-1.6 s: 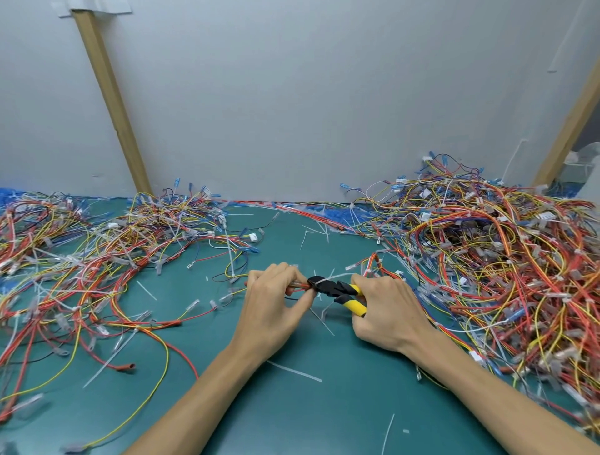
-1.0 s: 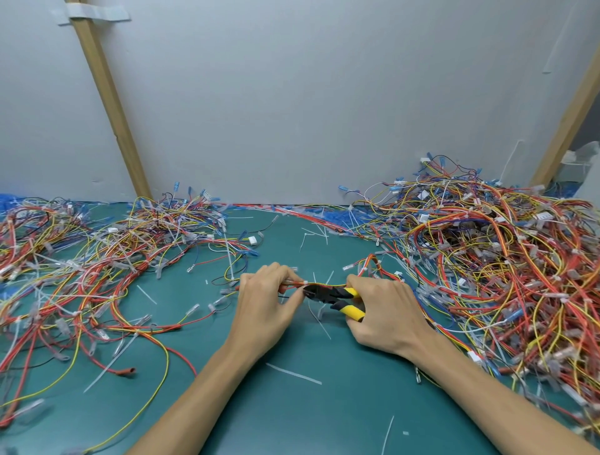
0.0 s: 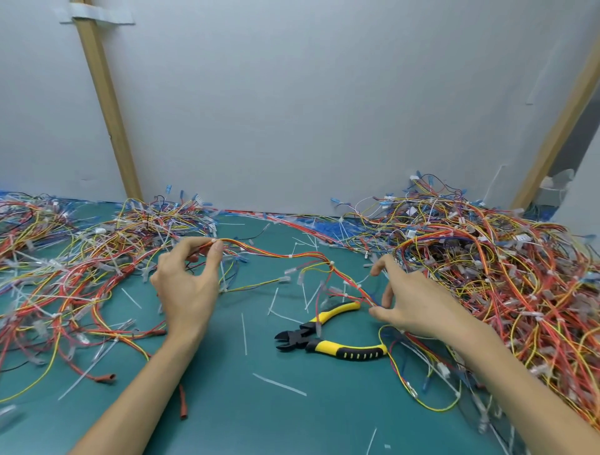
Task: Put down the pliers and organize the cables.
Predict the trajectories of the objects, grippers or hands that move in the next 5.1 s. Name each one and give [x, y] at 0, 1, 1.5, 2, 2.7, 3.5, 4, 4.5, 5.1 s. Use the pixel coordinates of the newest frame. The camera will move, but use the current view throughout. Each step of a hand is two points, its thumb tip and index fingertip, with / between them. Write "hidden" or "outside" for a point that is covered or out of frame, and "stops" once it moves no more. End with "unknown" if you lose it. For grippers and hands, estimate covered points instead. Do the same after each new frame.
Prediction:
yellow and black cutting pliers: [321, 338] [321, 338] [321, 338] [321, 338] [321, 338] [321, 338] [329, 334] [344, 346] [358, 318]
multicolored wire harness: [317, 257] [312, 175] [323, 217] [329, 216] [316, 237] [330, 242] [324, 243] [330, 246] [334, 247]
left hand: [218, 241]/[215, 241] [229, 243]/[246, 245] [289, 258]/[301, 254] [314, 295]/[309, 269] [274, 265]/[277, 250] [270, 268]/[263, 280] [284, 283]/[275, 300] [283, 296]/[282, 307] [304, 295]/[298, 315]
right hand: [366, 310]/[373, 279] [352, 197]/[344, 198] [332, 214]/[333, 212] [357, 206]/[356, 205] [325, 242]/[340, 244] [321, 313]/[330, 290] [324, 347]/[335, 329] [337, 362]/[355, 347] [363, 337]/[369, 310]

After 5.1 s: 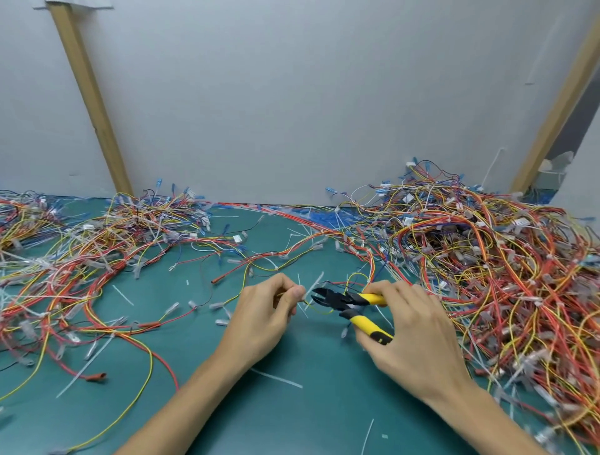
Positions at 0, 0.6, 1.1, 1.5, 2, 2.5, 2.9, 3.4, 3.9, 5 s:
yellow and black cutting pliers: [354, 308] [355, 318] [357, 318] [359, 322] [353, 326] [353, 325] [354, 324] [313, 390] [312, 378] [312, 378]
multicolored wire harness: [328, 236] [331, 234] [331, 234] [333, 234] [328, 235] [330, 236] [335, 235] [332, 234] [332, 234] [341, 281]
left hand: [299, 286]/[293, 306] [306, 290]/[299, 312] [309, 294]/[309, 308] [312, 306]/[312, 314] [314, 319]/[309, 325] [317, 319]/[310, 328] [314, 309]/[308, 315] [283, 274]/[275, 291] [271, 275]/[270, 289] [257, 260]/[253, 251]
right hand: [359, 327]/[365, 300] [358, 339]/[362, 317] [361, 339]/[367, 323] [362, 341]/[373, 334] [355, 341]/[374, 333] [363, 343]/[374, 335] [353, 342]/[373, 332] [306, 424]/[299, 364] [369, 292]/[350, 276] [334, 218]/[318, 213]

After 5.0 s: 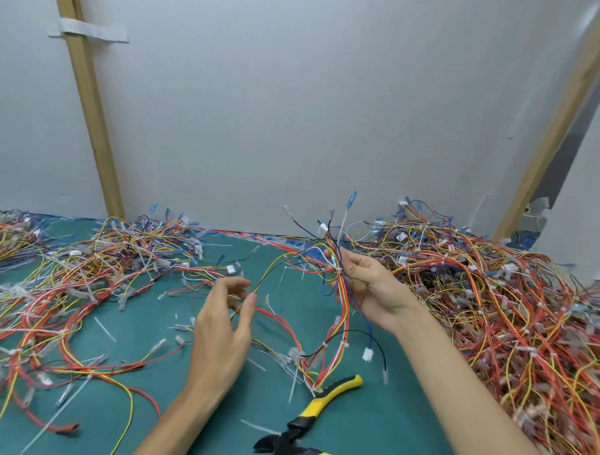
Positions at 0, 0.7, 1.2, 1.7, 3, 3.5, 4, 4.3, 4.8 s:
multicolored wire harness: [339, 324] [340, 330] [325, 314] [308, 292] [288, 333] [283, 337] [283, 342] [284, 336] [312, 301]
left hand: [253, 298]/[250, 288] [256, 306]/[259, 305] [303, 317]/[312, 311] [312, 333]/[312, 314] [286, 297]/[294, 299] [282, 299]/[287, 305] [284, 301]/[282, 309] [280, 295]/[283, 288] [312, 335]/[312, 315]
right hand: [334, 258]/[319, 253] [330, 268]/[319, 258] [333, 248]/[335, 245] [330, 242]/[340, 246] [291, 290]/[300, 279] [290, 304]/[294, 286] [290, 309]/[290, 289] [294, 294]/[300, 278] [330, 263]/[335, 247]

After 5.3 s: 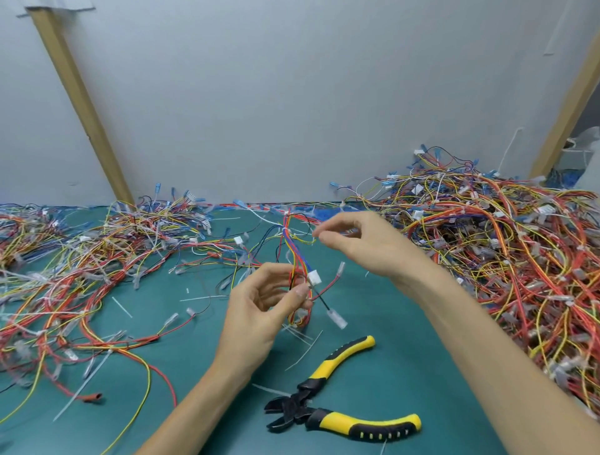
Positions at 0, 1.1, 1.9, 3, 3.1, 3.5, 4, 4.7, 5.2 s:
multicolored wire harness: [298, 267] [311, 283] [342, 260] [327, 233] [328, 233] [345, 232] [357, 231] [367, 248] [340, 210]
left hand: [306, 288]/[301, 276] [285, 271]/[282, 279] [317, 289]/[324, 305] [300, 281]/[315, 288] [302, 283]/[318, 291] [300, 282]/[320, 270] [308, 288]/[313, 259] [262, 256]/[265, 271] [265, 267]/[279, 253]
right hand: [320, 233]/[313, 238] [301, 266]/[295, 258] [330, 247]/[327, 188] [352, 198]/[374, 139] [350, 197]/[377, 139] [369, 197]/[401, 151] [390, 187]/[425, 146] [409, 183]/[440, 135] [385, 203]/[413, 154]

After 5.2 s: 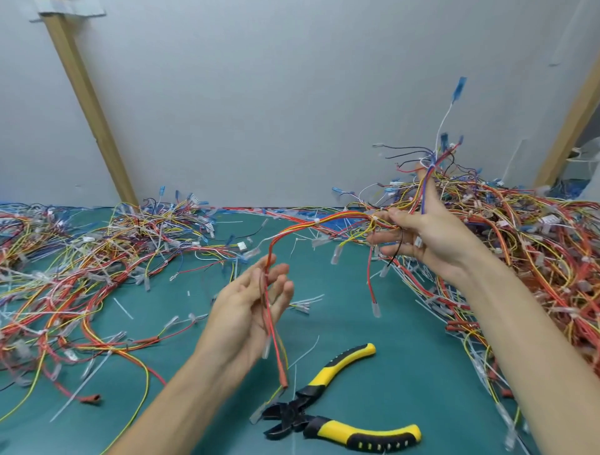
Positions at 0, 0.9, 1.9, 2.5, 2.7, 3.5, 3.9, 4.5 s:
multicolored wire harness: [342, 216] [357, 223] [359, 249] [345, 263] [341, 269] [340, 244] [339, 223] [339, 190]
left hand: [266, 271]/[280, 257] [255, 258]/[282, 250] [302, 298]/[308, 268] [304, 293]/[310, 283] [299, 226]/[305, 220] [303, 166]/[293, 176] [263, 150]/[250, 163] [237, 143]/[228, 155]
right hand: [388, 210]/[416, 162] [428, 208]/[481, 178] [379, 205]/[376, 170] [346, 229]/[328, 209] [338, 233]/[316, 214] [326, 286]/[320, 249] [350, 256]/[351, 252] [367, 212]/[370, 209]

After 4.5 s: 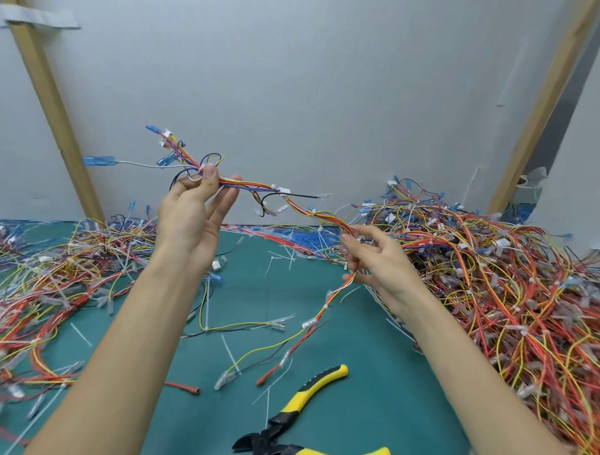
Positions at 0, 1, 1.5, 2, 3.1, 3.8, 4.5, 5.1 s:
multicolored wire harness: [314, 214] [327, 206] [400, 178] [421, 239] hidden hidden hidden hidden
multicolored wire harness: hidden hidden hidden hidden [75, 311] [64, 318] [79, 321] [121, 326]
left hand: [213, 165]/[205, 177] [226, 174]/[217, 186] [338, 157]/[337, 147] [408, 233]/[401, 228] [132, 317]/[128, 299] [99, 313]/[87, 303] [103, 313]/[100, 295] [134, 318]/[164, 295]
right hand: [340, 235]/[343, 231] [401, 217]/[398, 216] [489, 195]/[474, 178] [412, 260]/[415, 267] [247, 337]/[243, 307] stops

